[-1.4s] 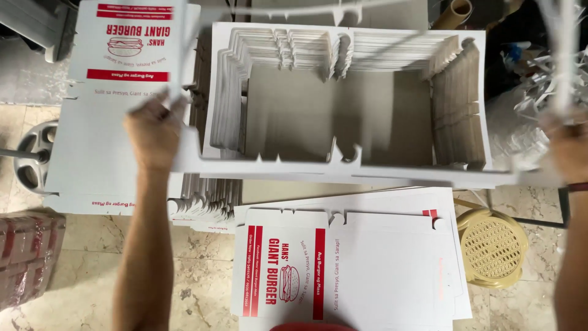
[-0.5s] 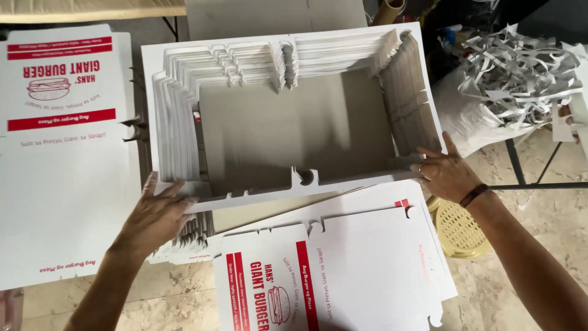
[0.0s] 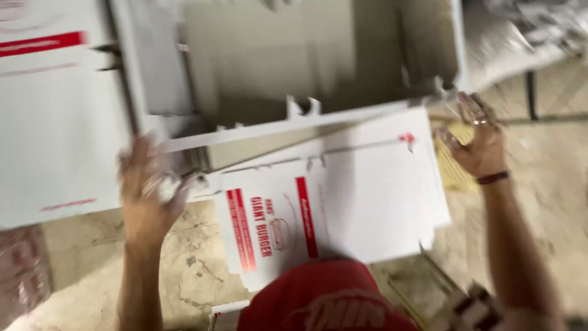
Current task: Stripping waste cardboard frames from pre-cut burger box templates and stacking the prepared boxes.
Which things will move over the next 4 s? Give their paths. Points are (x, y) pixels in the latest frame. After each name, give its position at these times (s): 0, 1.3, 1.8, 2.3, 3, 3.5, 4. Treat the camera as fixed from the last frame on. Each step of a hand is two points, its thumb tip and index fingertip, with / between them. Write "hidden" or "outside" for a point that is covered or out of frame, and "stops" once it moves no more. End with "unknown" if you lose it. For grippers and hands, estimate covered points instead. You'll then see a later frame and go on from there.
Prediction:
printed burger box template: (326, 207) (218, 222) (142, 187) outside (39, 93) stops
printed burger box template: hidden hidden hidden (230, 261) (230, 261) (319, 265) (365, 262)
left hand: (193, 174)/(176, 177) outside outside outside (165, 303)/(157, 289) (251, 271)/(250, 261) (218, 262)/(216, 258)
right hand: (443, 129)/(463, 98) (358, 199)/(360, 180) unknown

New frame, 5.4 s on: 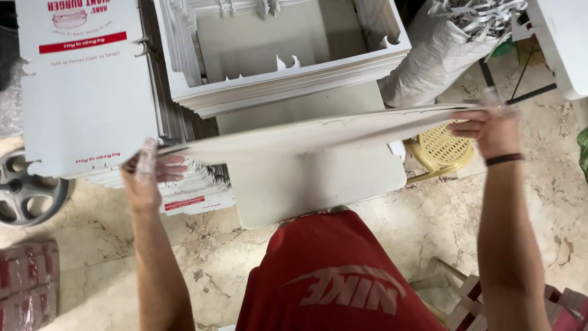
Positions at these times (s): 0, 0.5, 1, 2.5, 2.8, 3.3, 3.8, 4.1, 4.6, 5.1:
printed burger box template: (317, 131) (324, 136) (340, 179) (374, 123) (342, 115) (334, 74) (325, 127) (337, 159) (318, 173) (284, 175)
left hand: (142, 144)/(166, 146) (112, 167)/(127, 171) (229, 246)/(219, 234) (369, 176)/(363, 151) (349, 142)/(346, 114) (349, 161)/(360, 137) (353, 167)/(360, 141) (332, 195)/(330, 172) (281, 194)/(277, 174) (292, 227)/(293, 211)
right hand: (497, 92)/(473, 96) (494, 105)/(477, 113) (414, 213)/(413, 206) (415, 180)/(411, 192) (390, 130)/(393, 150) (380, 118)/(388, 132) (387, 118)/(389, 128) (403, 156)/(403, 151) (381, 223)/(371, 229) (361, 227)/(360, 234)

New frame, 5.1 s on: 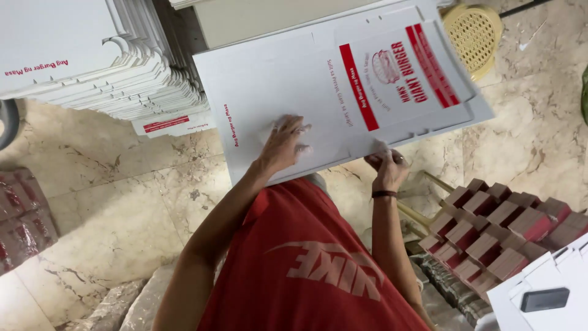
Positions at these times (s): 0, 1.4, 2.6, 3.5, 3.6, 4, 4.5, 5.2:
printed burger box template: (335, 87) (343, 88) (334, 108) (320, 106) (316, 112) (335, 104) (347, 97) (343, 117)
left hand: (309, 150)/(309, 131) (351, 130)/(374, 105) (254, 176)/(273, 143) (252, 160)/(278, 142) (254, 155)/(277, 138) (252, 153)/(284, 120) (244, 88)/(240, 54) (267, 123)/(271, 109)
right hand: (381, 148)/(379, 155) (362, 141)/(358, 148) (273, 179)/(277, 185) (259, 182)/(256, 196) (260, 181)/(256, 190) (264, 179)/(256, 187) (267, 187)/(261, 195) (284, 191)/(283, 184)

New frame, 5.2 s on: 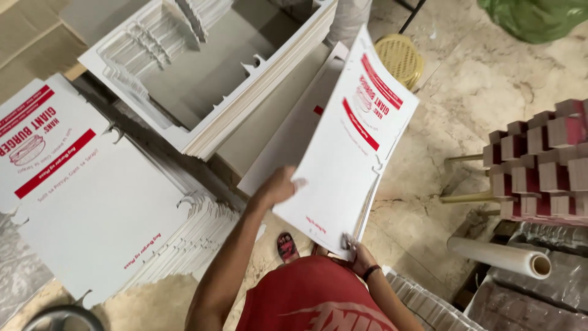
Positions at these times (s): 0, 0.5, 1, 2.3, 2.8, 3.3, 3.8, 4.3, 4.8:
printed burger box template: (349, 152) (392, 160) (359, 98) (317, 184) (304, 161) (302, 166) (311, 156) (310, 154) (308, 153)
left hand: (306, 184)/(301, 176) (341, 219)/(340, 215) (320, 141)/(311, 128) (325, 230)/(322, 226) (380, 148)/(368, 147) (390, 112)/(383, 98) (358, 139)/(355, 131) (357, 170)/(335, 151) (343, 172)/(330, 145)
right hand: (347, 238)/(342, 235) (376, 242)/(371, 240) (506, 171)/(497, 162) (415, 131)/(414, 132) (402, 102)/(410, 108) (402, 107)/(413, 107) (409, 103)/(406, 111) (384, 130)/(391, 143) (366, 178)/(364, 172)

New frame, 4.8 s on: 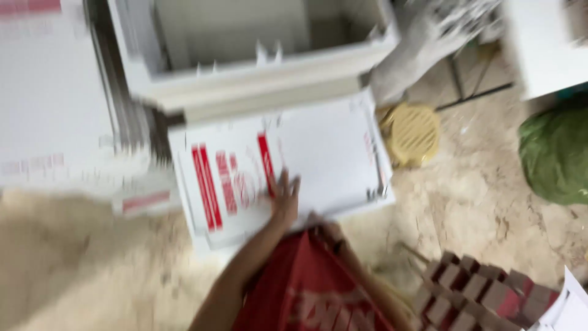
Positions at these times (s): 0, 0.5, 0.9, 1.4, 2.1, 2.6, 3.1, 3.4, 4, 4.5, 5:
printed burger box template: (280, 165) (287, 168) (286, 166) (296, 166) (299, 168) (284, 178) (295, 174) stops
white cardboard waste frame: hidden hidden hidden hidden hidden (284, 178) (289, 171) (286, 174) (295, 167) (310, 169) (318, 201)
left hand: (290, 212)/(296, 180) (290, 221)/(298, 187) (290, 217)/(297, 185) (292, 213)/(301, 184) (211, 211)/(191, 212) (206, 226)/(194, 226) (204, 225)/(196, 229) (198, 229)/(188, 232) (170, 221)/(168, 227) (132, 230)/(138, 247) (176, 253)/(174, 259)
right hand: (310, 228)/(314, 220) (316, 222)/(314, 230) (301, 219)/(301, 225) (306, 221)/(306, 236) (308, 223)/(304, 235) (331, 253)/(332, 248) (378, 145)/(379, 149) (371, 149)/(376, 147) (388, 134)/(386, 136) (414, 119)/(414, 114) (411, 148)/(405, 145)

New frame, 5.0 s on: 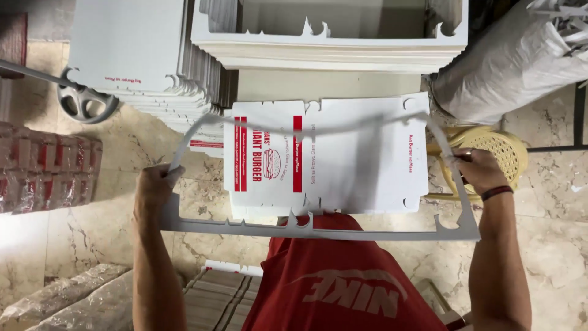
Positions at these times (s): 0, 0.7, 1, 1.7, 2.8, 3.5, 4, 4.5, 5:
white cardboard waste frame: (320, 175) (317, 92) outside outside outside outside outside outside outside
left hand: (182, 169)/(180, 174) (138, 103)/(134, 108) outside outside (216, 41)/(232, 37) (223, 48)/(223, 32) outside outside outside
right hand: (452, 159)/(448, 155) (512, 101)/(512, 100) (527, 1)/outside outside (414, 60)/(414, 44) (418, 58)/(425, 54) (414, 60)/(416, 51) (427, 80)/(422, 65) (431, 91)/(427, 70)

